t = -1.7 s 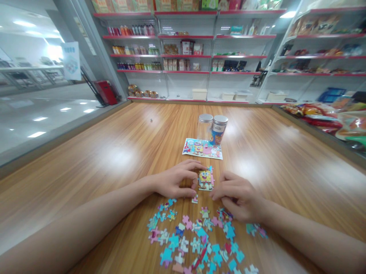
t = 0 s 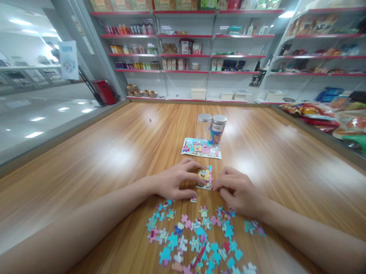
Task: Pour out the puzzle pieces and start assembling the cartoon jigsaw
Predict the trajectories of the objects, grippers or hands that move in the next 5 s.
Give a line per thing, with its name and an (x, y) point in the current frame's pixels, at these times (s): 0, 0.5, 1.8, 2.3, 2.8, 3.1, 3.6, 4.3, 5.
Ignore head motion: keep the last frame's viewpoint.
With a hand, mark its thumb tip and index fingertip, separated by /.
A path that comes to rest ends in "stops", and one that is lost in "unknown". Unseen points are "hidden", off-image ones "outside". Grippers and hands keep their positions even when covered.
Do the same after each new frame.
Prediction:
pale green and pink puzzle piece: (204, 211) (204, 211) (202, 205) stops
pink puzzle piece: (216, 221) (216, 221) (216, 221) (216, 221) (216, 221) (216, 224) (213, 217) (213, 216) (208, 208)
left hand: (197, 198)/(207, 187) (197, 198)/(206, 188) (198, 204)/(209, 205) (198, 201)/(210, 199) (197, 200)/(207, 201) (197, 200)/(206, 201) (196, 200)/(205, 202) stops
right hand: (222, 188)/(215, 193) (223, 187)/(215, 191) (227, 208)/(223, 220) (228, 211)/(223, 220) (226, 210)/(223, 219) (219, 223)/(217, 221) (213, 216)/(216, 213) (220, 213)/(214, 213) (214, 208)/(211, 207)

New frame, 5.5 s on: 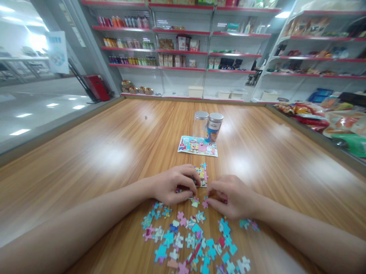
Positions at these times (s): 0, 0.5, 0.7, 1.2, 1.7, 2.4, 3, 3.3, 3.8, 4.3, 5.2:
pink puzzle piece: (182, 218) (182, 218) (182, 218) (182, 218) (184, 222) (196, 213) stops
left hand: (193, 195)/(198, 199) (192, 194)/(198, 199) (192, 195)/(198, 200) (192, 191)/(196, 196) (191, 188)/(197, 193) (196, 198)/(199, 194) (190, 196)/(198, 196) (190, 194)/(199, 196) (191, 193)/(200, 195) (185, 163)/(190, 164) (188, 165)/(191, 170)
right hand: (210, 202)/(209, 199) (215, 196)/(209, 197) (211, 201)/(209, 201) (213, 235)/(199, 221) outside/(188, 238) (224, 241)/(203, 239) (216, 219)/(199, 221) (215, 236)/(199, 231) outside/(185, 257) outside (206, 231)/(201, 235)

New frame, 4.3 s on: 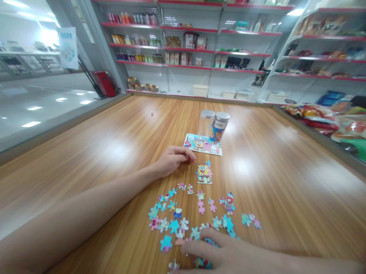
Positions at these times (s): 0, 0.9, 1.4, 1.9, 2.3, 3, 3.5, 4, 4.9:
left hand: (190, 161)/(195, 162) (193, 163)/(195, 167) (194, 164)/(196, 169) (194, 165)/(197, 171) (193, 167)/(198, 172) (192, 167)/(199, 172) (191, 174)/(204, 177) (192, 174)/(205, 177) (193, 180)/(205, 183)
right hand: outside (209, 225)/(204, 228) (230, 158)/(226, 164) (224, 164)/(221, 170) (223, 165)/(221, 171) (223, 166)/(220, 172) (223, 167)/(221, 173) (223, 167)/(221, 172) (249, 227)/(259, 213)

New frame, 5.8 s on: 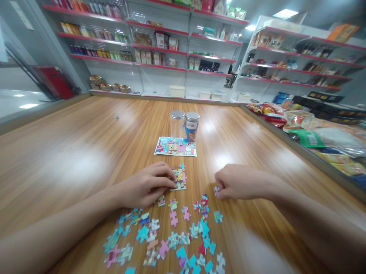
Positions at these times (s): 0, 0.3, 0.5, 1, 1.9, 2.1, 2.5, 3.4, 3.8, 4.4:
lilac and blue puzzle piece: (217, 190) (206, 175) (205, 173) (197, 171) (195, 171) (194, 171) (194, 170) (190, 171) stops
left hand: (166, 188)/(179, 189) (165, 188)/(179, 189) (166, 187)/(179, 188) (167, 185)/(180, 185) (168, 190)/(184, 185) (169, 192)/(185, 187) stops
right hand: (221, 194)/(226, 192) (205, 179)/(211, 175) (206, 175)/(207, 176) (202, 170)/(205, 174) (197, 174)/(195, 171) (196, 174)/(195, 171) (195, 173)/(195, 169) (200, 171)/(193, 173) stops

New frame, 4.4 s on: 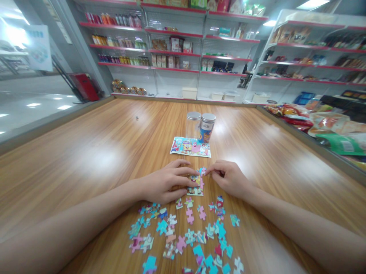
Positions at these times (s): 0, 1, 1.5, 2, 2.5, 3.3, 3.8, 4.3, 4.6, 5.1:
left hand: (185, 191)/(200, 189) (186, 192)/(201, 188) (186, 192)/(200, 188) (186, 191)/(199, 188) (186, 190)/(198, 186) (180, 181)/(180, 184) (173, 181)/(184, 173) (176, 178)/(189, 174) (180, 184)/(191, 180) (176, 190)/(194, 186)
right hand: (215, 173)/(206, 175) (214, 174)/(205, 177) (214, 174)/(205, 177) (214, 173)/(205, 173) (213, 174)/(205, 174) (216, 205)/(205, 213) (213, 203)/(202, 210) (212, 201)/(201, 208) (211, 200)/(201, 208) (213, 198)/(202, 207)

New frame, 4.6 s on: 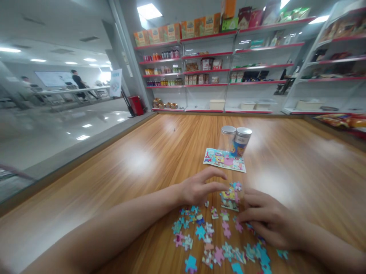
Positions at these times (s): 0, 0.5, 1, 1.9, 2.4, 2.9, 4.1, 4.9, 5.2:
assembled SpongeBob puzzle section: (229, 199) (229, 199) (229, 199) (227, 196) (225, 193) stops
pale green and pink puzzle piece: (225, 215) (225, 215) (225, 215) (229, 215) (231, 212) (233, 209) (235, 209) (237, 200) (237, 200)
left hand: (214, 193)/(225, 192) (210, 199)/(227, 198) (211, 189)/(222, 188) (219, 200)/(234, 199) (218, 196)/(233, 196) (217, 194)/(232, 195) (217, 194)/(229, 195) (216, 200)/(229, 201) (216, 201)/(230, 201)
right hand: (247, 218)/(237, 224) (249, 216)/(237, 222) (248, 214)/(235, 219) (244, 215)/(233, 221) (245, 210)/(235, 216) (248, 208)/(239, 215) (249, 205)/(241, 212) (250, 202)/(241, 203) (243, 205)/(236, 198)

